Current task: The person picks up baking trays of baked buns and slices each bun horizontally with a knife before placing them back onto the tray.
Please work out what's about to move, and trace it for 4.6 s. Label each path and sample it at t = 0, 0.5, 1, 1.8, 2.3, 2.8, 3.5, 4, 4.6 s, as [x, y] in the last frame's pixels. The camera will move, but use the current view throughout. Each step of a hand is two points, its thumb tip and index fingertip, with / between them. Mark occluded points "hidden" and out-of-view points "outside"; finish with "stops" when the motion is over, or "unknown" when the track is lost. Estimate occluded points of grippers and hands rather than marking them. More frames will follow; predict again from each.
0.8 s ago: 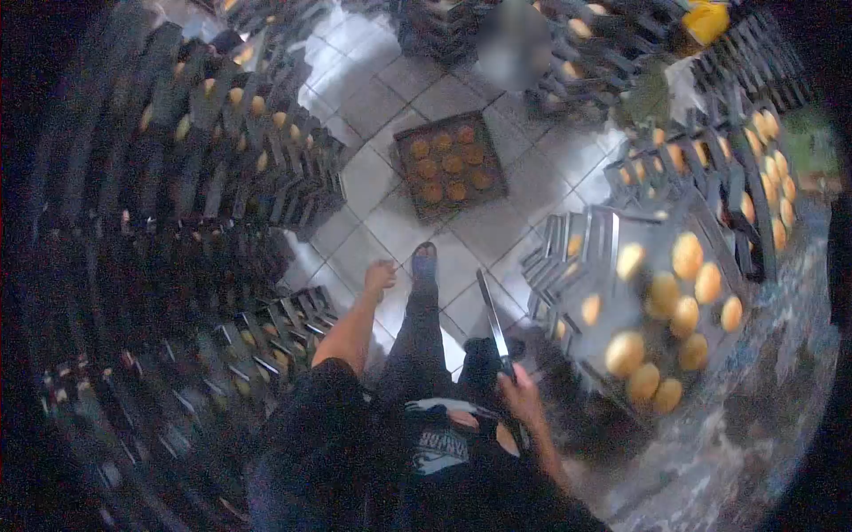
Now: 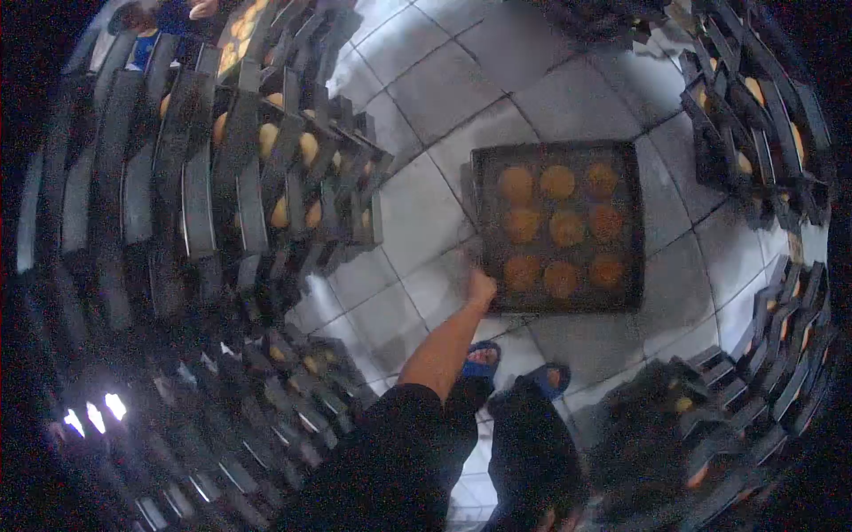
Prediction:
metal baking tray of buns: [559, 227] [582, 251] hidden hidden hidden hidden hidden hidden hidden
long knife with black handle: outside [623, 514] hidden hidden hidden hidden hidden hidden hidden
round golden bun: [606, 270] [619, 303] outside hidden hidden hidden hidden hidden hidden
left hand: [492, 276]/[484, 273] [486, 305]/[477, 287] outside unknown
right hand: [537, 520]/[559, 506] outside unknown

